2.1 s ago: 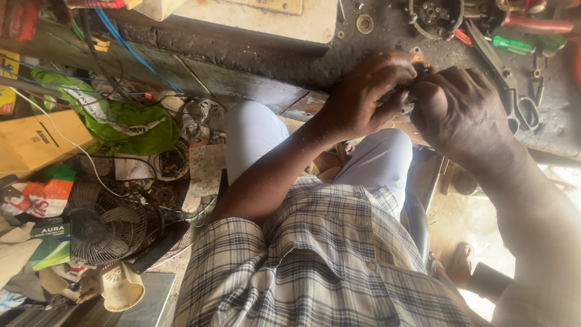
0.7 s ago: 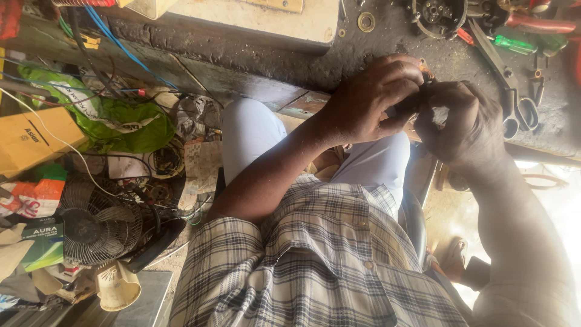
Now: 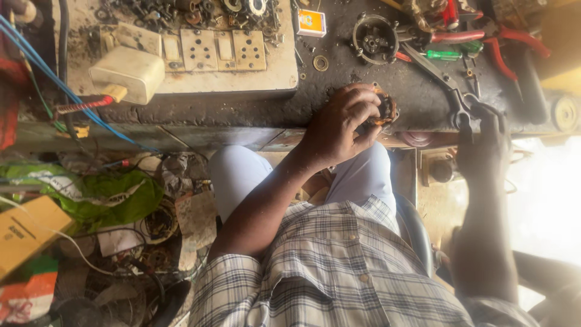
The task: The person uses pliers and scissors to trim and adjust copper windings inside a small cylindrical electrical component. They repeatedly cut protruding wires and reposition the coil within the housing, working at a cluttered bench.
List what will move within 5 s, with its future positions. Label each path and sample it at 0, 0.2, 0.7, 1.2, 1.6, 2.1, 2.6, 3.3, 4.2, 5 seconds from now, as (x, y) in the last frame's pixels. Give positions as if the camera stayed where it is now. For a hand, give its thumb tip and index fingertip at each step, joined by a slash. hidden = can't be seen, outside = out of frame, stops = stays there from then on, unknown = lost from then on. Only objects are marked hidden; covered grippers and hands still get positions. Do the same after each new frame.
copper-wound motor stator: (381, 109) (380, 108) (379, 96) (385, 106) (393, 105) (388, 110) stops
large metal scissors: (448, 83) (448, 83) (442, 81) (440, 87) (462, 105) (427, 195) (392, 185) (385, 192) (390, 187) (395, 159)
left hand: (377, 128)/(371, 117) (377, 126)/(369, 113) (375, 123)/(371, 107) (375, 129)/(372, 115) (378, 118)/(380, 111) (375, 115)/(374, 113) (374, 117)/(373, 114) (375, 118)/(374, 116) (374, 121)/(374, 117) (371, 125)/(376, 118)
right hand: (461, 118)/(470, 107) (463, 119)/(466, 107) (457, 126)/(457, 121) (449, 125)/(452, 114) (458, 134)/(461, 127) (437, 239)/(398, 220) (421, 227)/(369, 220) (414, 229)/(367, 228) (418, 228)/(369, 225) (423, 197)/(367, 197)

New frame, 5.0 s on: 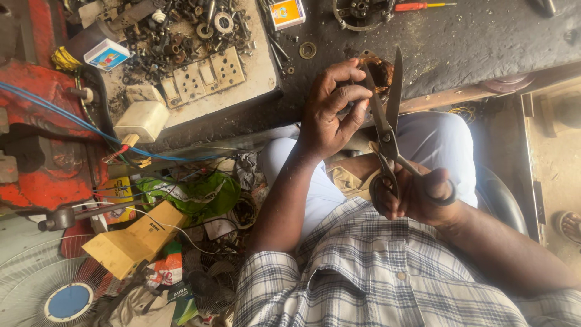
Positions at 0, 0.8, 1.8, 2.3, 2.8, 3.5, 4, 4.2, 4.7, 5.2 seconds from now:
large metal scissors: (388, 140) (389, 144) (486, 22) (487, 6) stops
left hand: (367, 103)/(367, 95) (369, 103)/(369, 95) (373, 97)/(372, 82) (376, 94)/(376, 81) (365, 90)/(363, 88) (358, 89)/(357, 89) (371, 102)/(363, 78) (366, 96)/(359, 84) (362, 92)/(356, 87) (359, 90)/(355, 88)
right hand: (443, 175)/(383, 181) (411, 184)/(399, 184) (537, 49)/(540, 47) (394, 107)/(398, 76) (380, 96)/(380, 81) (394, 79)/(398, 70) (401, 70)/(399, 66) (395, 73)/(393, 66) (382, 94)/(383, 76) (377, 95)/(378, 76)

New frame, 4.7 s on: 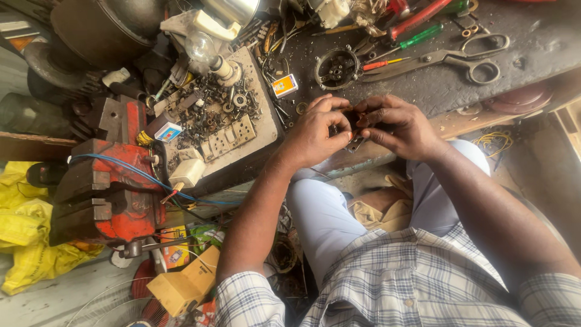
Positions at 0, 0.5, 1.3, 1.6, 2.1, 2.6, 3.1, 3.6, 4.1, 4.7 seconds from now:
copper-wound motor stator: (351, 125) (353, 126) (350, 127) (349, 127) (351, 128) (354, 126) (365, 125) (372, 119) stops
left hand: (348, 136)/(345, 133) (345, 135)/(342, 134) (343, 133)/(344, 134) (343, 134)/(343, 133) (344, 130)/(344, 131) (347, 128)/(345, 131) (364, 126)/(360, 127) (372, 118)/(365, 121) stops
right hand: (363, 135)/(361, 122) (360, 137)/(358, 123) (360, 139)/(358, 123) (361, 138)/(358, 122) (361, 139)/(360, 124) (363, 137)/(365, 123) (370, 132)/(372, 121) (377, 127)/(371, 126) (375, 129)/(367, 131) (377, 125)/(372, 127)

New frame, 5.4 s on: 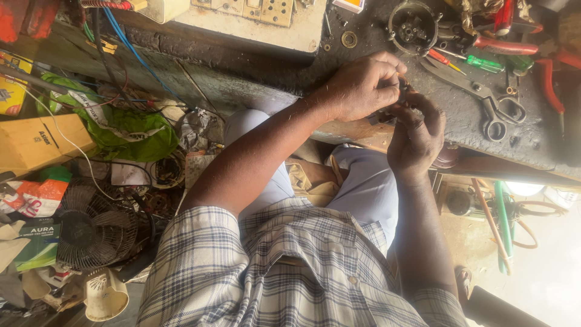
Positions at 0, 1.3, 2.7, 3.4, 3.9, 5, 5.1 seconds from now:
copper-wound motor stator: (399, 98) (386, 97) (387, 94) stops
large metal scissors: (478, 89) (478, 89) (470, 90) (430, 172) (389, 179) (384, 183) (384, 182)
left hand: (393, 94)/(386, 95) (375, 128)/(380, 98) (375, 116)/(374, 101) (378, 123)/(380, 99) stops
right hand: (397, 110)/(393, 108) (397, 113)/(398, 109) (488, 120)/(493, 106) (436, 228)/(406, 203) (422, 227)/(373, 222) stops

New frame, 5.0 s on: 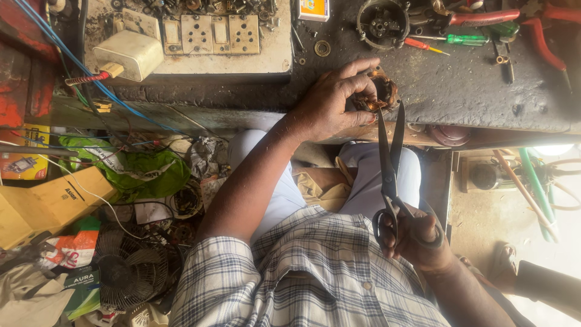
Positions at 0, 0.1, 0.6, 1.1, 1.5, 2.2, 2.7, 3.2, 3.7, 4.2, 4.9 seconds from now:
copper-wound motor stator: (378, 93) (378, 92) (379, 88) (379, 88) (376, 90) (379, 85) (379, 82) (383, 82) (380, 80) (381, 83) (367, 88)
large metal scissors: (389, 180) (389, 179) (381, 166) (378, 147) (375, 148) (413, 172) (463, 121) (454, 86) stops
left hand: (373, 123)/(369, 100) (373, 122)/(369, 100) (370, 120)/(368, 95) (368, 119)/(368, 88) (371, 131)/(371, 88) (372, 121)/(365, 85) (379, 106)/(378, 92) (375, 91)/(370, 90) (373, 91)/(366, 91) (369, 90)/(364, 90) (355, 87)/(366, 86)
right hand: (438, 221)/(387, 219) (438, 219)/(388, 219) (421, 210)/(376, 207) (423, 188)/(371, 190) (392, 190)/(375, 191) (410, 224)/(400, 199) (470, 161)/(480, 163) (457, 124)/(465, 104) (386, 95)/(392, 77) (394, 94)/(404, 83) (384, 92)/(392, 83)

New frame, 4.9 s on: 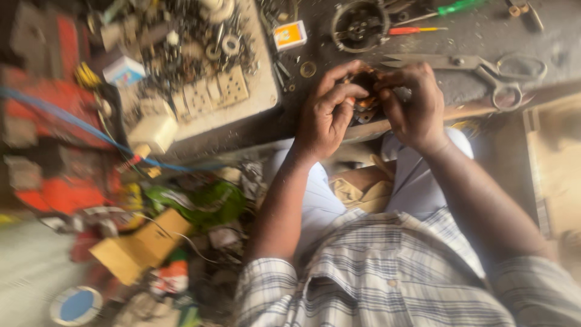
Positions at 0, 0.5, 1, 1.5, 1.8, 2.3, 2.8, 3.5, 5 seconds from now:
left hand: (352, 97)/(362, 92) (356, 103)/(354, 96) (356, 102)/(352, 98) (357, 104)/(351, 102) (355, 105)/(350, 103) (350, 104)/(348, 104) (356, 110)/(350, 107) (353, 104)/(349, 105) (366, 132)/(345, 67)
right hand: (388, 89)/(391, 80) (374, 90)/(382, 77) (373, 93)/(383, 76) (372, 97)/(383, 80) (372, 99)/(382, 83) (371, 101)/(382, 84) (371, 102)/(383, 85) (371, 104)/(382, 87) (503, 98)/(503, 87)

